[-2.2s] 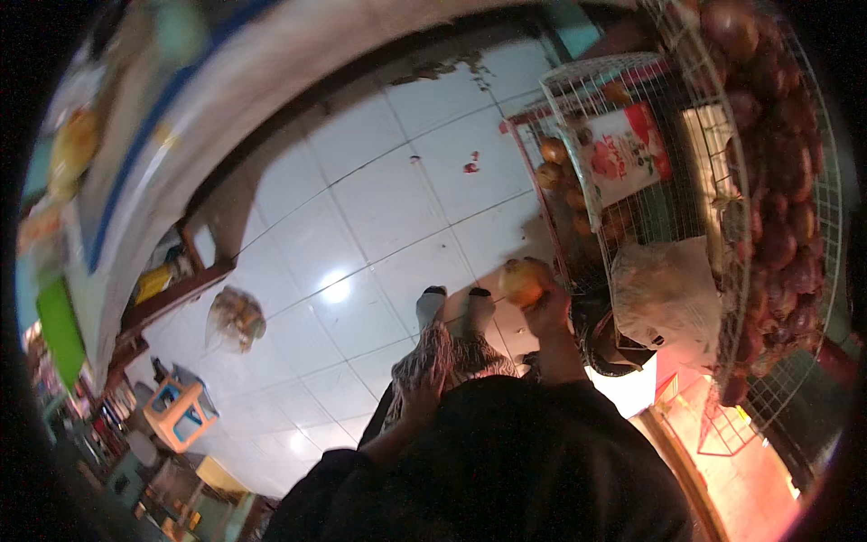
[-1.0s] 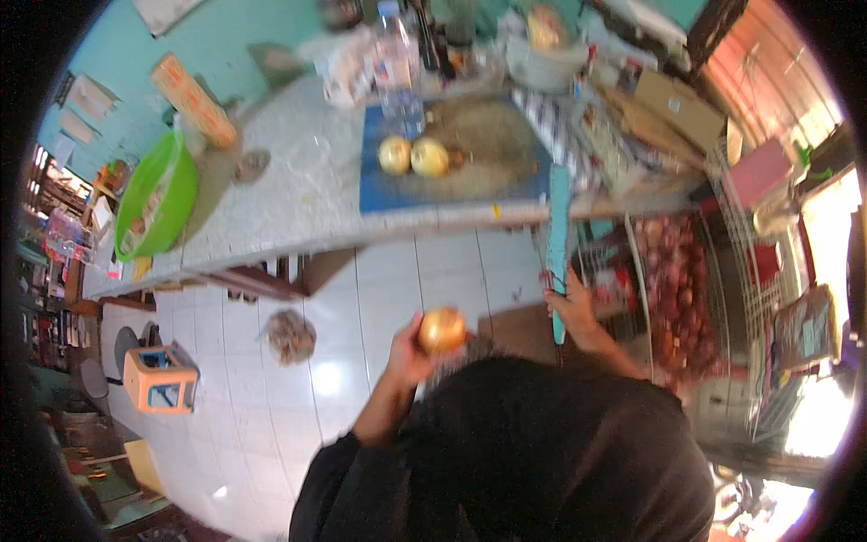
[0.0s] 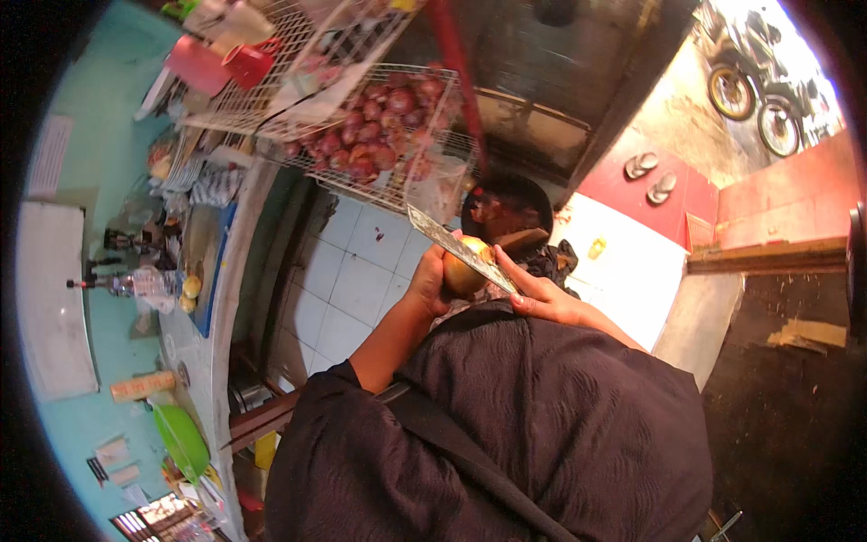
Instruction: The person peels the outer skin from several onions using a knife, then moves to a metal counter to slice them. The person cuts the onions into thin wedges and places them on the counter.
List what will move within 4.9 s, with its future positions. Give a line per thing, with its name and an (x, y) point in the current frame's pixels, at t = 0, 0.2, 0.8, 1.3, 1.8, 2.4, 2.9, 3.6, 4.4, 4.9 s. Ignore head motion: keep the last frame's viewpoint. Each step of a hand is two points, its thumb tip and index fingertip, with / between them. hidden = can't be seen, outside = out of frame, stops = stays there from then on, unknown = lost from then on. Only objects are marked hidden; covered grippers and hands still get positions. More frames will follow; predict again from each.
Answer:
yellow onion: (467, 264) (498, 267) (504, 227) (484, 197) (500, 187) (485, 204) (474, 198) (480, 211) (483, 211) (487, 229)
large teal knife: (465, 252) (508, 263) (511, 194) (478, 170) (536, 121) (497, 128) (472, 165) (499, 137) (485, 170) (474, 194)
left hand: (452, 230)/(478, 243) (490, 227)/(513, 248) (496, 207)/(499, 196) (463, 163)/(489, 169) (491, 186)/(494, 146) (463, 189)/(485, 173) (457, 179)/(473, 171) (461, 189)/(481, 191) (467, 191)/(493, 199) (470, 199)/(497, 212)
right hand: (510, 300)/(498, 248) (550, 306)/(531, 254) (545, 257)/(525, 217) (514, 225)/(513, 178) (551, 179)/(515, 198) (525, 184)/(508, 165) (525, 213)/(518, 175) (534, 193)/(523, 163) unknown

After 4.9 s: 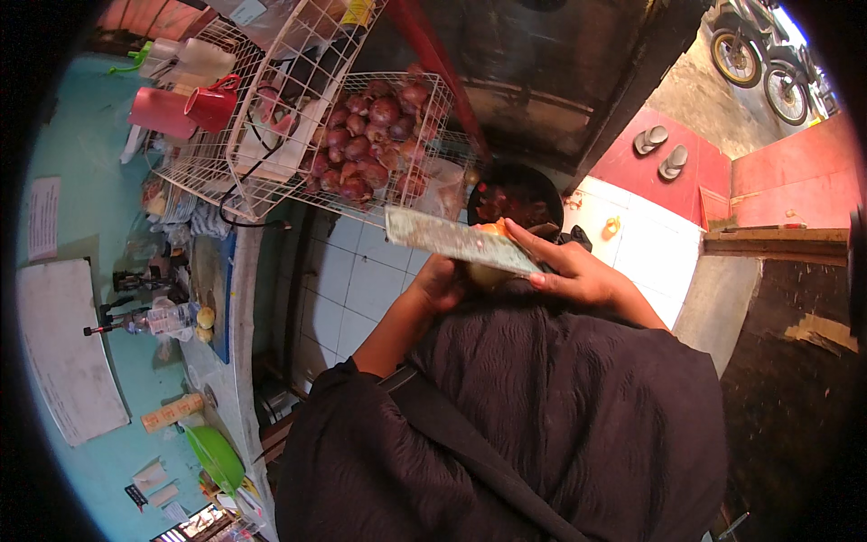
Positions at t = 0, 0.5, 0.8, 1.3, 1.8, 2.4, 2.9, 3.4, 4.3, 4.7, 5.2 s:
yellow onion: (488, 255) (482, 249) (487, 254) (481, 238) (488, 257) (471, 239) (480, 264) (478, 247) (471, 239) (465, 222) (484, 241)
large teal knife: (463, 243) (458, 238) (476, 185) (451, 259) (463, 202) (446, 242) (463, 194) (445, 256) (470, 176) (440, 224) (479, 146)
left hand: (466, 225)/(497, 233) (458, 223)/(489, 230) (478, 232)/(498, 225) (463, 210)/(495, 216) (476, 234)/(496, 223) (439, 224)/(474, 217) (462, 254)/(496, 226) (467, 239)/(483, 229) (440, 227)/(479, 209) (429, 223)/(454, 198) (464, 254)/(469, 203)
right hand: (532, 285)/(514, 219) (528, 279)/(509, 219) (534, 233)/(518, 197) (521, 288)/(510, 218) (524, 241)/(506, 208) (513, 269)/(500, 211) (517, 232)/(502, 205) (517, 283)/(500, 223) (515, 222)/(520, 184) (502, 275)/(501, 207) (524, 216)/(502, 194)

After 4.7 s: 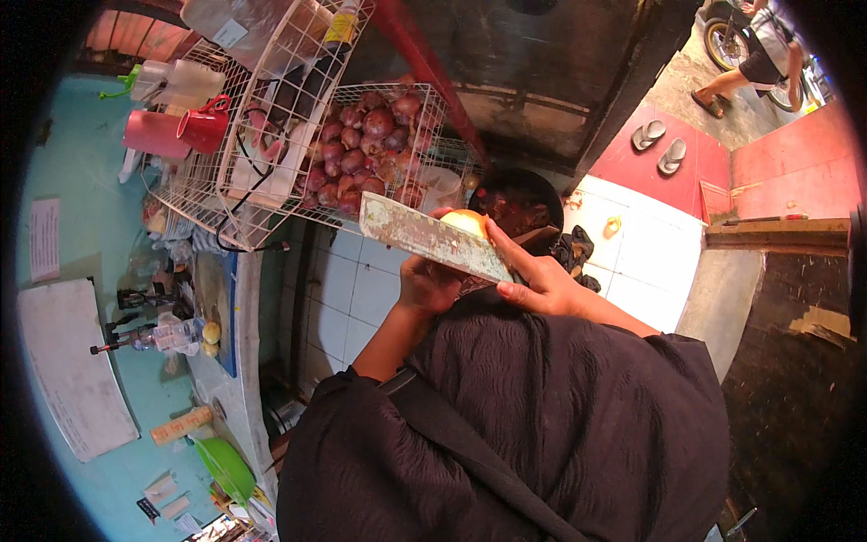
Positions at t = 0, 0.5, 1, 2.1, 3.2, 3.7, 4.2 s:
yellow onion: (462, 236) (480, 256) (481, 270) (468, 244) (456, 265) (463, 253) (472, 274)
large teal knife: (436, 240) (473, 159) (459, 204) (454, 266) (477, 176) (443, 249) (473, 203)
left hand: (426, 239)/(450, 211) (461, 270)/(465, 218) (458, 283)/(472, 231) (460, 274)/(460, 219) (432, 261)/(456, 227) (442, 252)/(462, 220) (454, 278)/(479, 232)
right hand: (500, 289)/(497, 219) (520, 229)/(498, 206) (521, 271)/(497, 218) (526, 306)/(506, 228) (516, 219)/(497, 201) (513, 287)/(496, 225) (524, 243)/(500, 218)

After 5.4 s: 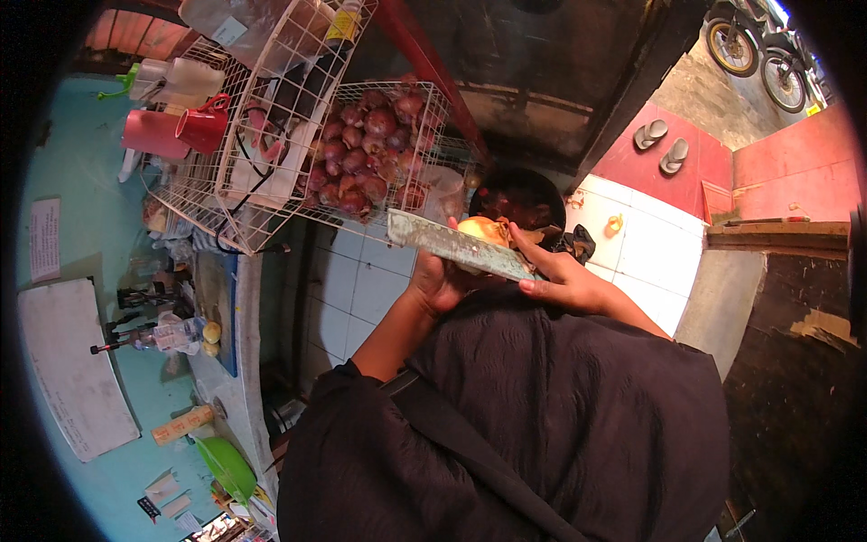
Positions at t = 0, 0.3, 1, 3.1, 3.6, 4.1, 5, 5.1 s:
yellow onion: (480, 243) (476, 245) (457, 237) (452, 238) (469, 234) (458, 236) (469, 238) (468, 236)
large teal knife: (461, 247) (462, 253) (470, 223) (461, 152) (438, 229) (449, 159) (443, 232) (440, 251)
left hand: (453, 220)/(489, 227) (462, 228)/(475, 216) (452, 230)/(445, 197) (467, 256)/(444, 202) (468, 249)/(468, 202) (477, 251)/(445, 205) (458, 251)/(478, 220) (457, 257)/(479, 225)
right hand: (522, 286)/(516, 222) (526, 295)/(510, 234) (511, 265)/(487, 224) (515, 212)/(472, 212) (510, 274)/(500, 217) (502, 224)/(476, 214) (518, 267)/(504, 194) (512, 277)/(498, 206)

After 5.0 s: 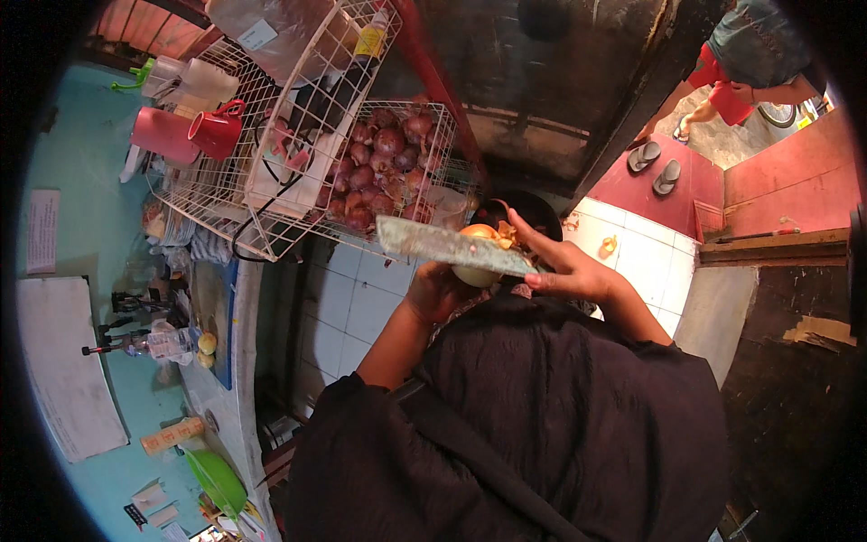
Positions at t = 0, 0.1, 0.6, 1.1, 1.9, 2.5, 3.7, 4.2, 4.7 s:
yellow onion: (478, 255) (477, 253) (481, 269) (470, 259) (480, 260) (479, 255) (478, 255) (472, 264) (462, 249)
large teal knife: (455, 248) (451, 266) (468, 229) (480, 187) (470, 205) (452, 277) (459, 245) (463, 218) (498, 195)
left hand: (468, 267)/(486, 237) (467, 272)/(486, 242) (459, 255)/(489, 251) (446, 249)/(471, 231) (468, 259)/(475, 229) (459, 248)/(472, 236) (464, 265)/(469, 226) (471, 281)/(465, 228) (446, 259)/(460, 221)
right hand: (527, 281)/(513, 213) (521, 291)/(507, 224) (531, 246)/(507, 225) (518, 219)/(519, 196) (518, 251)/(507, 217) (521, 307)/(506, 238) (523, 285)/(510, 235) (517, 262)/(497, 243) (538, 253)/(515, 220)

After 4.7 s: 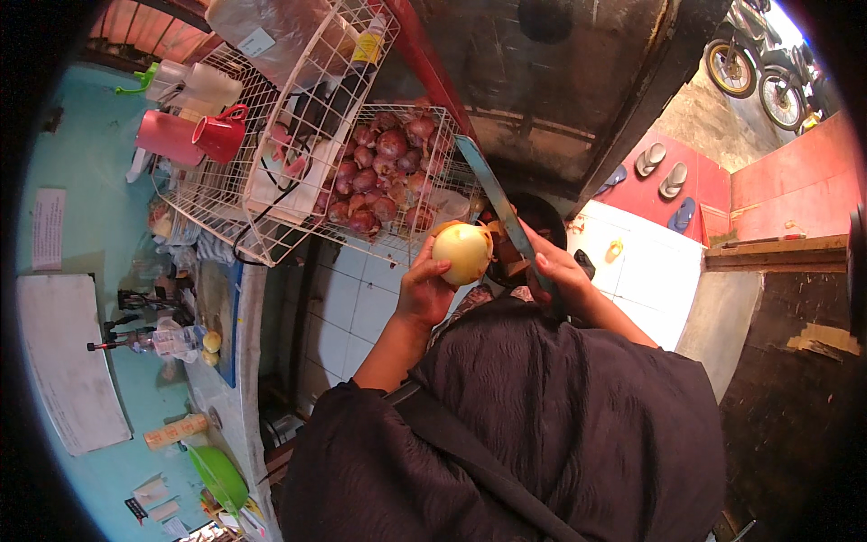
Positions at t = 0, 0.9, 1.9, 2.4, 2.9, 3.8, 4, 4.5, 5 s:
yellow onion: (461, 253) (474, 274) (467, 253) (475, 266) (466, 259) (464, 268) (481, 292) (459, 262) (473, 267)
large teal knife: (497, 199) (488, 179) (463, 191) (505, 167) (461, 217) (474, 210) (495, 164) (455, 215) (508, 195)
left hand: (445, 264)/(460, 225) (444, 279)/(481, 246) (456, 264)/(455, 228) (436, 260)/(473, 230) (443, 256)/(455, 223) (451, 277)/(456, 233) (449, 288)/(491, 252) (432, 232)/(472, 233) (453, 245)/(491, 245)
right hand: (536, 258)/(515, 225) (523, 238)/(501, 223) (506, 262)/(494, 230) (538, 220)/(516, 205) (519, 282)/(502, 231) (503, 252)/(484, 233) (525, 219)/(503, 206) (516, 266)/(498, 231) (544, 249)/(523, 225)

